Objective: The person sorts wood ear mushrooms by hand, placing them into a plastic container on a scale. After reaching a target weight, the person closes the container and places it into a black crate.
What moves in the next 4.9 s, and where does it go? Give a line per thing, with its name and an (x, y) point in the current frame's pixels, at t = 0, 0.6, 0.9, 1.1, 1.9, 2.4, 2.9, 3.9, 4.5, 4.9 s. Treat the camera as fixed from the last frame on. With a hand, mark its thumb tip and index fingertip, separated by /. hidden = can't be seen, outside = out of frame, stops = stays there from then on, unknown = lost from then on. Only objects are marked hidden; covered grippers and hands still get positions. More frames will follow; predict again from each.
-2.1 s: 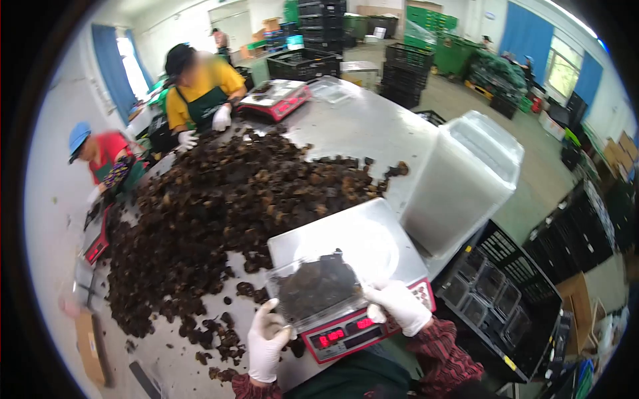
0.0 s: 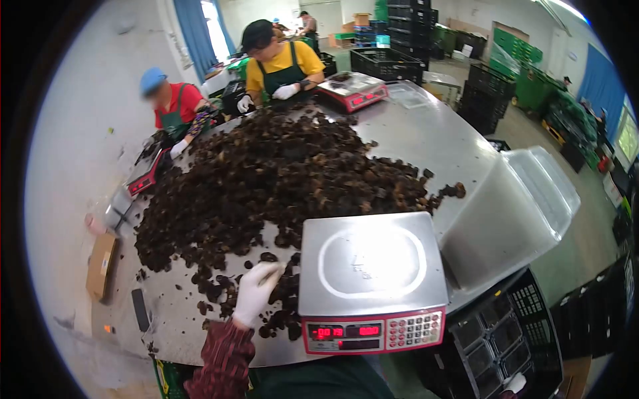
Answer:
clear plastic clamshell container: hidden hidden hidden hidden hidden hidden hidden (545, 195) (364, 258) (362, 257)
left hand: (277, 273)/(283, 266) (334, 216)/(339, 203) (289, 239)/(289, 223) (244, 259)/(242, 231) (295, 221)/(303, 217) (285, 232)/(292, 228) (325, 211)/(330, 201) (168, 341)/(159, 328) (248, 281)/(250, 276) (171, 330)/(166, 320)
right hand: (516, 373)/(515, 377) (535, 187)/(544, 200) (538, 188)/(547, 215) (539, 187)/(547, 212) (534, 209)/(542, 219) (534, 210)/(542, 221) (533, 209)/(542, 221) (547, 201)/(546, 205) (343, 318)/(347, 311) (266, 345)/(274, 346)

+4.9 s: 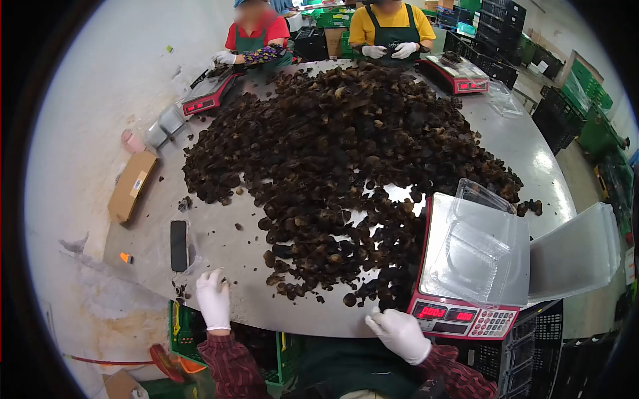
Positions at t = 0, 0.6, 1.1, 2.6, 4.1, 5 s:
clear plastic clamshell container: (477, 245) (477, 245) (477, 245) (477, 245) (458, 244) (457, 239)
left hand: (227, 283)/(224, 269) (345, 272)/(346, 262) (219, 296)/(212, 285) (320, 253)/(334, 241) (306, 211)/(306, 202) (305, 269)/(303, 252)
right hand: (370, 319)/(379, 321) (336, 319)/(350, 324) (337, 318)/(349, 323) (340, 319)/(352, 325) (495, 268)/(491, 272) (470, 286)/(472, 282)

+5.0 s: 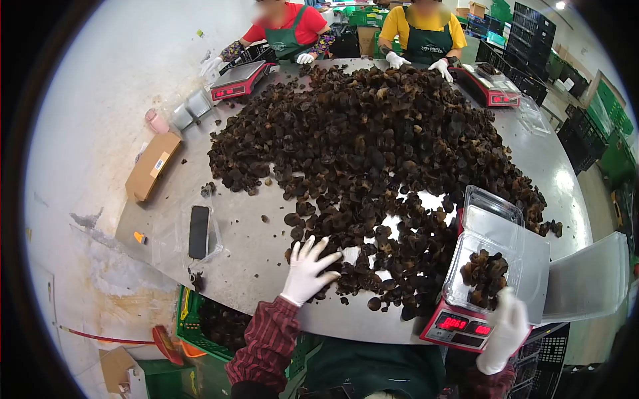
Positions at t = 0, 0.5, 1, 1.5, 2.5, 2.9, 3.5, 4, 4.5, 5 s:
left hand: (333, 269)/(334, 252) (290, 258)/(284, 244) (308, 269)/(305, 263) (335, 282)/(332, 274) (403, 220)/(410, 213) (492, 310)/(506, 290) (491, 307)/(498, 303) (289, 249)/(289, 240) (263, 280)/(259, 263) (354, 254)/(361, 245)
right hand: (496, 301)/(498, 298) (359, 286)/(362, 260) (370, 265)/(370, 261) (479, 268)/(489, 253) (509, 283)/(516, 269) (526, 275)/(528, 270) (538, 276)/(536, 274) (430, 299)/(436, 295) (335, 280)/(352, 265) (361, 285)/(367, 289)

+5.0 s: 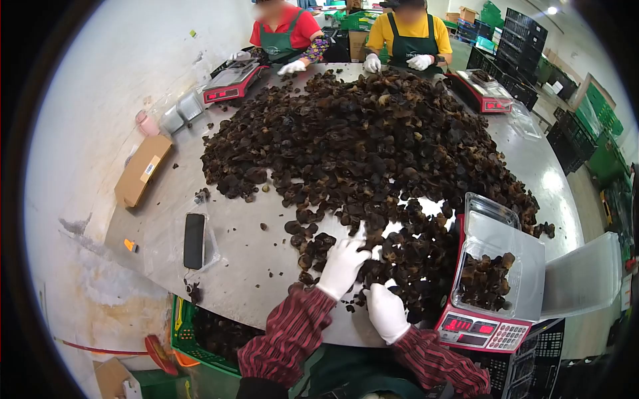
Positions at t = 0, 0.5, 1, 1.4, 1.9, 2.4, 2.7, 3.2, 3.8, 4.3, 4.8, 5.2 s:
clear plastic clamshell container: (488, 258) (488, 258) (488, 258) (488, 258) (488, 258) (491, 258) (492, 255) (484, 266) (463, 266) (544, 382) outside hidden
left hand: (359, 261)/(367, 252) (412, 266)/(421, 253) (431, 269)/(445, 249) (317, 250)/(319, 245) (477, 292)/(486, 284) (484, 293)/(497, 281) (505, 293)/(511, 282) (486, 239)/(486, 209) (446, 287)/(445, 256) (458, 304)/(459, 291) (415, 290)/(419, 282) (436, 265)/(443, 249)
right hand: (367, 292)/(374, 296) (483, 286)/(489, 282) (533, 280)/(536, 271) (537, 291)/(537, 287) (527, 301)/(527, 298) (527, 302)/(528, 297) (525, 301)/(527, 296) (530, 299)/(512, 315) (503, 310)/(493, 316) (556, 398)/outside outside unknown

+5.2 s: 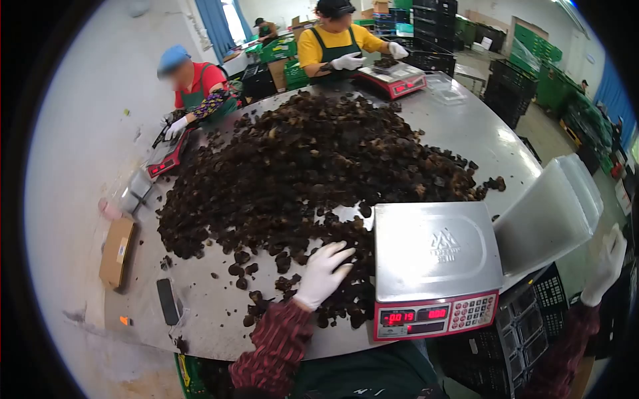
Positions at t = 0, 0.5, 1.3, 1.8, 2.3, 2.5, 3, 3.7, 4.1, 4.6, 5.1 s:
clear plastic clamshell container: hidden hidden hidden hidden hidden (599, 175) (449, 241) (433, 242) stops
left hand: (350, 268)/(351, 251) (311, 266)/(315, 255) (350, 229)/(358, 220) (310, 265)/(310, 260) (337, 271)/(336, 267) (311, 278)/(309, 273) (198, 366)/(193, 363) (327, 235)/(341, 232) (236, 292)/(234, 279) (209, 332)/(199, 317) (315, 271)/(317, 267)
right hand: (608, 231)/(611, 226) (573, 196)/(576, 209) (576, 200)/(574, 210) (580, 195)/(579, 212) (576, 197)/(582, 211) (594, 190)/(590, 201) (447, 299)/(448, 283) (456, 289)/(456, 297) (330, 346)/(344, 344) (317, 339)/(328, 341) (317, 338)/(330, 341)

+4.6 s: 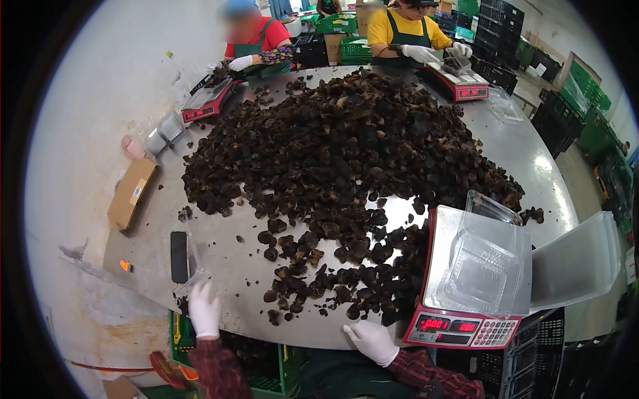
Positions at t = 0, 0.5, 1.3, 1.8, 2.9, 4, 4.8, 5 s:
clear plastic clamshell container: (483, 257) (483, 257) (483, 257) (483, 257) (483, 257) (466, 248) (459, 256) (459, 256)
handful of wood ear mushrooms: hidden hidden hidden hidden (323, 257) (467, 267) (459, 282) (459, 282)
left hand: (222, 300)/(214, 283) (359, 258)/(362, 254) (339, 237)/(344, 225) (341, 231)/(345, 218) (313, 255)/(323, 247) (464, 296)/(481, 283) (354, 263)/(360, 252) (364, 283)/(373, 266)
right hand: (345, 331)/(354, 334) (345, 330)/(357, 335) (345, 329)/(357, 334) (345, 329)/(358, 335) (346, 329)/(359, 334) (492, 288)/(492, 285) (519, 286)/(515, 285) (509, 286)/(506, 286)

